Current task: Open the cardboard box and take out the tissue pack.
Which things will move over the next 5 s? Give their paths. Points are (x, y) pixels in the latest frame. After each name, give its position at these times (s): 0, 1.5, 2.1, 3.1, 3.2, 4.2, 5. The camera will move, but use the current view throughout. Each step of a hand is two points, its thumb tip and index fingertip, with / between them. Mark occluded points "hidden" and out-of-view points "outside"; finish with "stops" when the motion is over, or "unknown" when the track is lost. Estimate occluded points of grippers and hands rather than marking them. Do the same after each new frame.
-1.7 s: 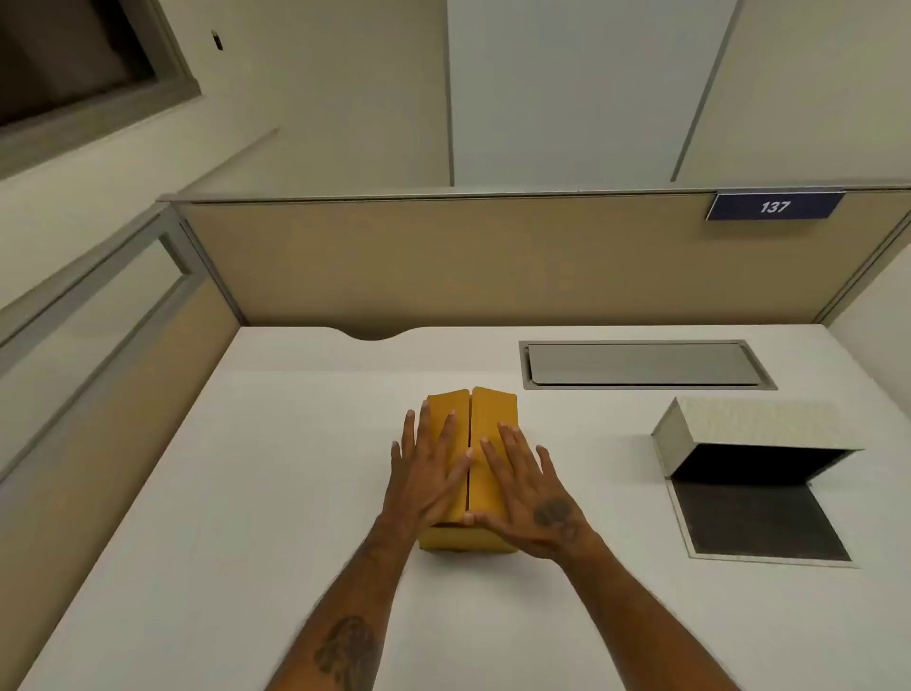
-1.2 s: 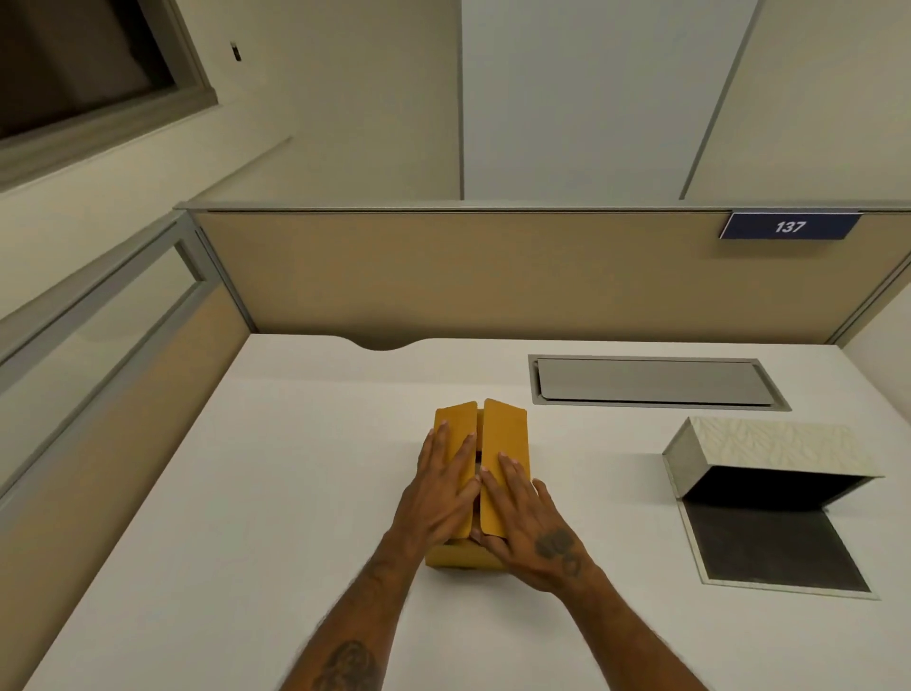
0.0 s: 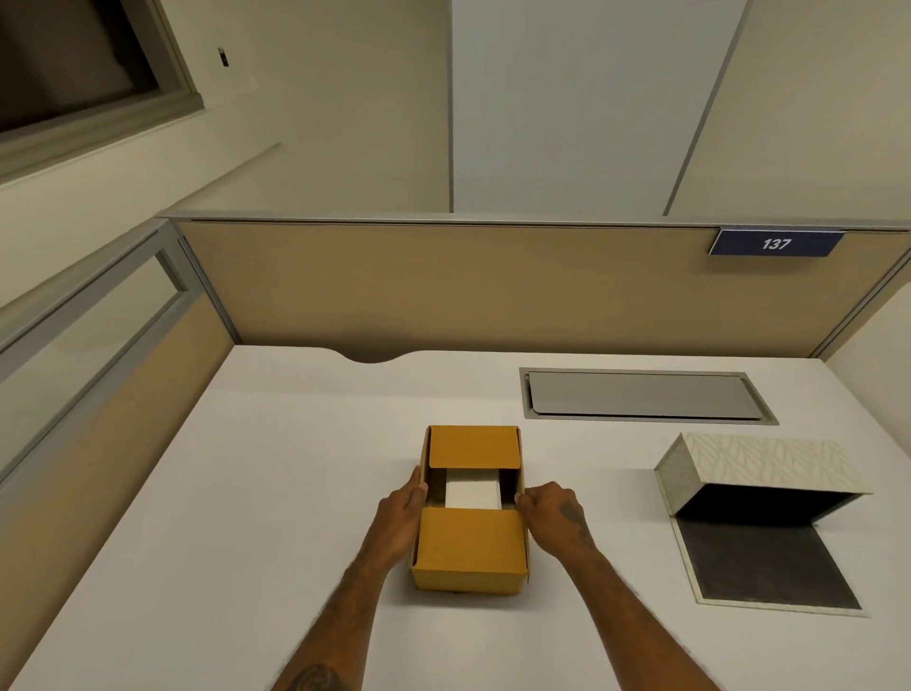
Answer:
left hand: (422, 482)/(424, 464) (449, 606)/(447, 547) (442, 612)/(445, 597) (435, 496)/(419, 448) (436, 497)/(419, 449) (433, 494)/(417, 451) (415, 468)/(403, 439)
right hand: (521, 494)/(528, 525) (495, 433)/(491, 404) (493, 440)/(491, 427) (465, 495)/(497, 497) (463, 497)/(494, 500) (448, 498)/(470, 505) (459, 465)/(473, 467)

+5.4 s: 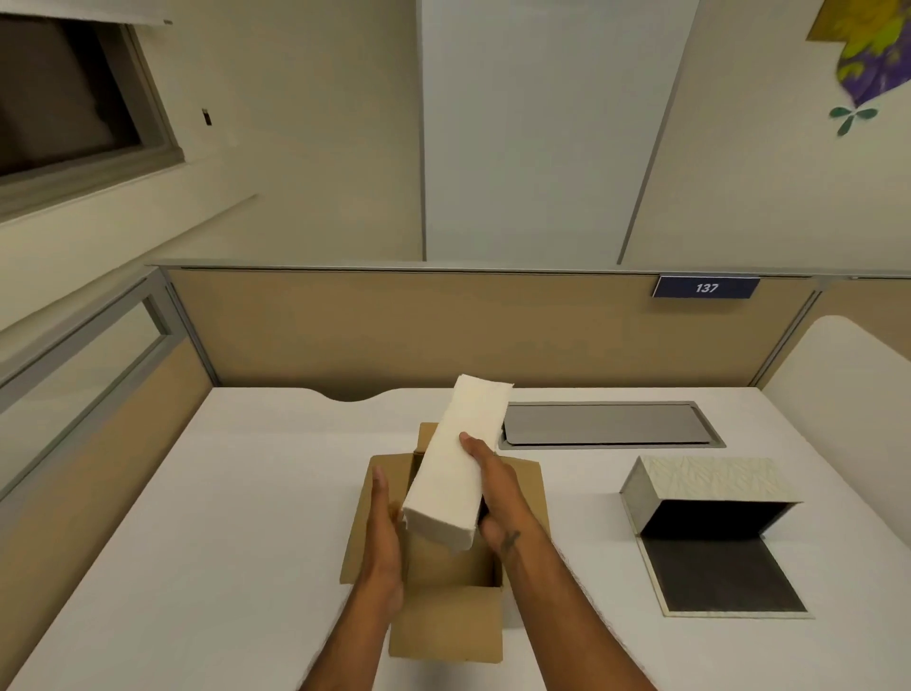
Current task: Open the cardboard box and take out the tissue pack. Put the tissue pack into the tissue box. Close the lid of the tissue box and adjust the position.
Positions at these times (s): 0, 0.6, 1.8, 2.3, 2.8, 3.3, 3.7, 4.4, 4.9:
white tissue pack: (458, 460) (580, 452) (784, 540) (768, 549) (749, 550) stops
left hand: (379, 474)/(403, 477) (554, 483)/(542, 480) (702, 504)/(673, 522) (693, 526)/(679, 540) (680, 532)/(669, 544) (669, 531)/(654, 537) (667, 535)/(642, 527) (645, 493)/(620, 495) (663, 471)/(636, 448)
right hand: (458, 443)/(456, 451) (574, 439)/(575, 451) (844, 528)/(828, 526) (821, 541)/(803, 548) (794, 540)/(776, 550) (789, 538)/(768, 545) (799, 535)/(772, 541) (824, 513)/(806, 514) (777, 479)/(769, 455)

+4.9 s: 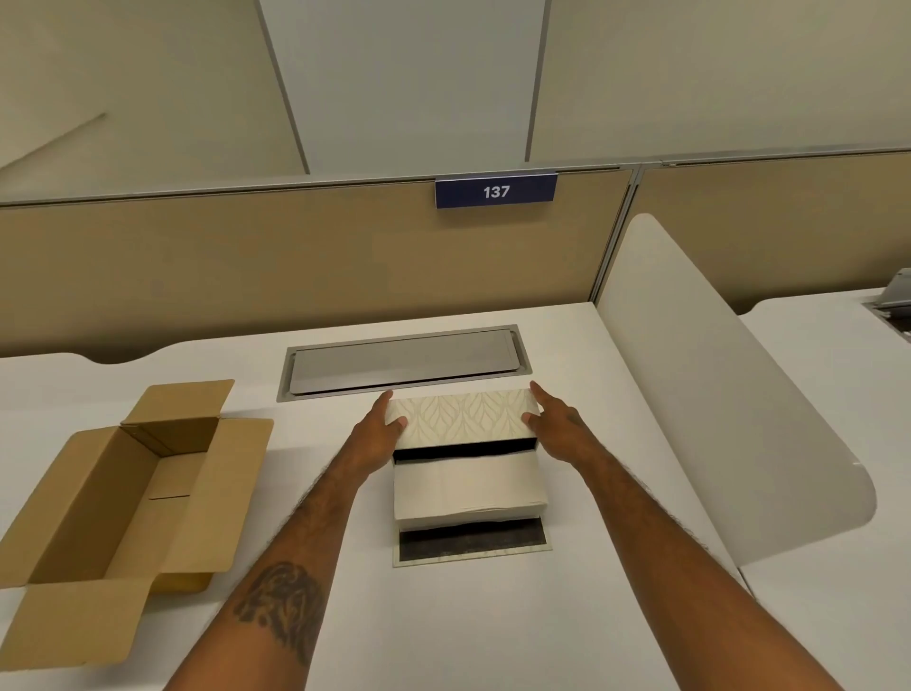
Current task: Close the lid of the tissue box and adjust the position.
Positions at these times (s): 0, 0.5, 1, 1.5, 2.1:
cream patterned tissue box with hinged lid: (467, 460) (468, 476) (469, 494) (472, 502) (471, 502)
left hand: (402, 416)/(388, 391) (402, 453)/(393, 429) (404, 532)/(405, 477) (400, 563)/(399, 503) (414, 563)/(392, 503)
right hand: (527, 411)/(535, 384) (535, 451)/(537, 405) (548, 526)/(533, 465) (549, 542)/(541, 488) (521, 570)/(542, 493)

